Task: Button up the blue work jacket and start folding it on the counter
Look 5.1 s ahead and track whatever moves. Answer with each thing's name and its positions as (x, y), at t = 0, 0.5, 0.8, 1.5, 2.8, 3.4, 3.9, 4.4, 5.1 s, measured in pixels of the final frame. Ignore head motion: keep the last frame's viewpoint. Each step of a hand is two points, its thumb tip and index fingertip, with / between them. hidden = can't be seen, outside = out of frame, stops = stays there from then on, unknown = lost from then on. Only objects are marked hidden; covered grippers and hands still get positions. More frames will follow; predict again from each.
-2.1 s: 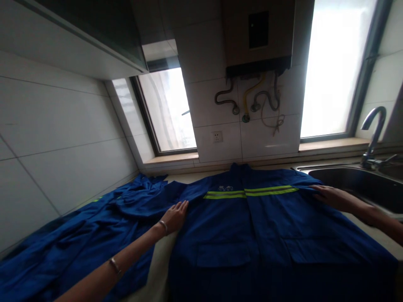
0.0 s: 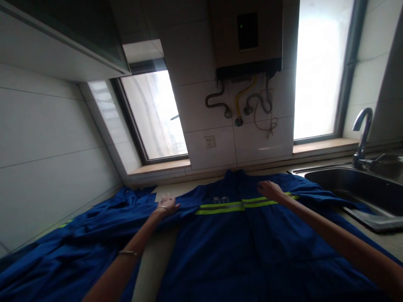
left hand: (179, 204)/(175, 199) (231, 210)/(228, 201) (231, 209)/(228, 200) (228, 208)/(227, 201) (231, 192)/(232, 193) (234, 192)/(235, 197) (227, 190)/(228, 194) (223, 191)/(225, 197) (251, 193)/(251, 194)
right hand: (260, 188)/(259, 187) (243, 174)/(245, 170) (243, 175)/(242, 171) (244, 170)/(246, 169) (263, 187)/(261, 187) (267, 187)/(266, 188) (269, 195)/(273, 197) (271, 186)/(269, 187) (274, 195)/(280, 204)

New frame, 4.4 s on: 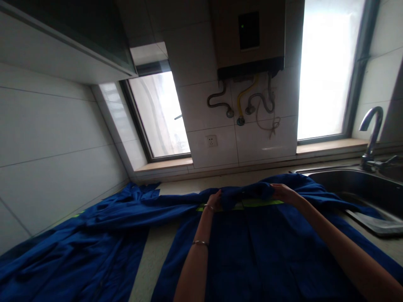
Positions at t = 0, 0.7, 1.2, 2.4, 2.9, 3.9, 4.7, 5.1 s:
left hand: (222, 189)/(224, 195) (248, 191)/(249, 192) (265, 190)/(266, 192) (268, 197)/(269, 193) (234, 191)/(235, 186) (233, 188)/(232, 190) (224, 191)/(226, 192) (230, 196)/(230, 198)
right hand: (270, 185)/(268, 187) (271, 195)/(278, 203) (274, 196)/(275, 199) (273, 183)/(281, 189) (263, 189)/(266, 185) (235, 180)/(237, 190) (232, 189)/(233, 192) (233, 187)/(233, 191)

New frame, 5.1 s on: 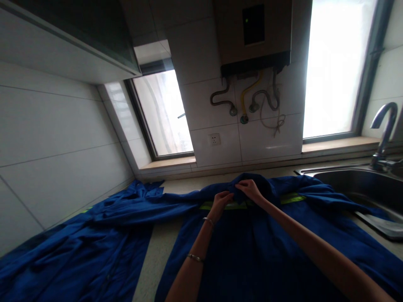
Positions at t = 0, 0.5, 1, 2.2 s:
left hand: (233, 194)/(233, 197) (226, 193)/(225, 195) (221, 192)/(221, 192) (224, 186)/(229, 183)
right hand: (236, 186)/(237, 189) (238, 182)/(238, 185) (238, 198)/(236, 191) (236, 199)/(236, 195)

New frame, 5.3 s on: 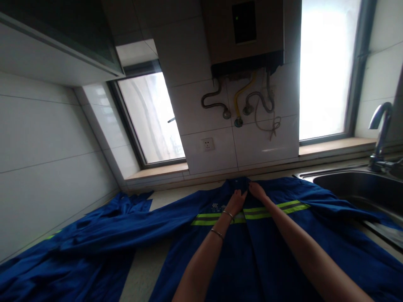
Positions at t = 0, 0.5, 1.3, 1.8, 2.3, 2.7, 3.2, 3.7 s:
left hand: (242, 198)/(246, 194) (242, 203)/(248, 197) (240, 204)/(244, 197) (240, 204)/(243, 198) (240, 201)/(234, 194) stops
right hand: (251, 187)/(248, 184) (253, 189)/(249, 184) (233, 178)/(232, 178) unknown

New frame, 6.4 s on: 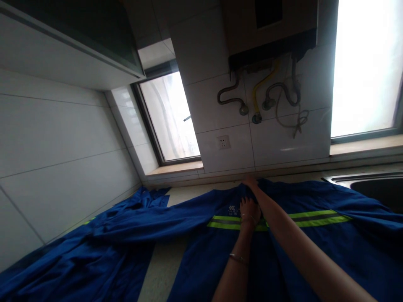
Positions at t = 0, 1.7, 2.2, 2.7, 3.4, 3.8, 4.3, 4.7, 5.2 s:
blue work jacket with reflective stripes: (271, 252) (273, 258) (274, 258) (273, 258) (274, 258) (273, 257) (274, 260) (280, 269) (283, 287)
left hand: (257, 205)/(252, 201) (261, 208)/(265, 203) (260, 207)/(263, 204) (260, 207)/(264, 203) (265, 210)/(268, 202) (266, 211)/(270, 204) (267, 211)/(270, 205) (261, 208)/(262, 208) (267, 246)/(259, 226)
right hand: (243, 179)/(246, 181) (265, 186)/(266, 186) unknown

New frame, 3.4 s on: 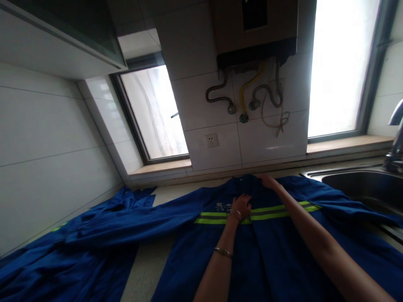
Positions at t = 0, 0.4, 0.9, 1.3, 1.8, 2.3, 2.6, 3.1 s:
blue work jacket with reflective stripes: (257, 247) (256, 247) (257, 249) (261, 257) (264, 272) (264, 281) stops
left hand: (250, 205)/(252, 197) (251, 205)/(254, 198) (251, 205)/(254, 199) (246, 202)/(247, 203) (249, 237)/(243, 220) (238, 244)/(236, 227) unknown
right hand: (264, 182)/(258, 178) (259, 181)/(257, 179) (248, 183)/(250, 178) unknown

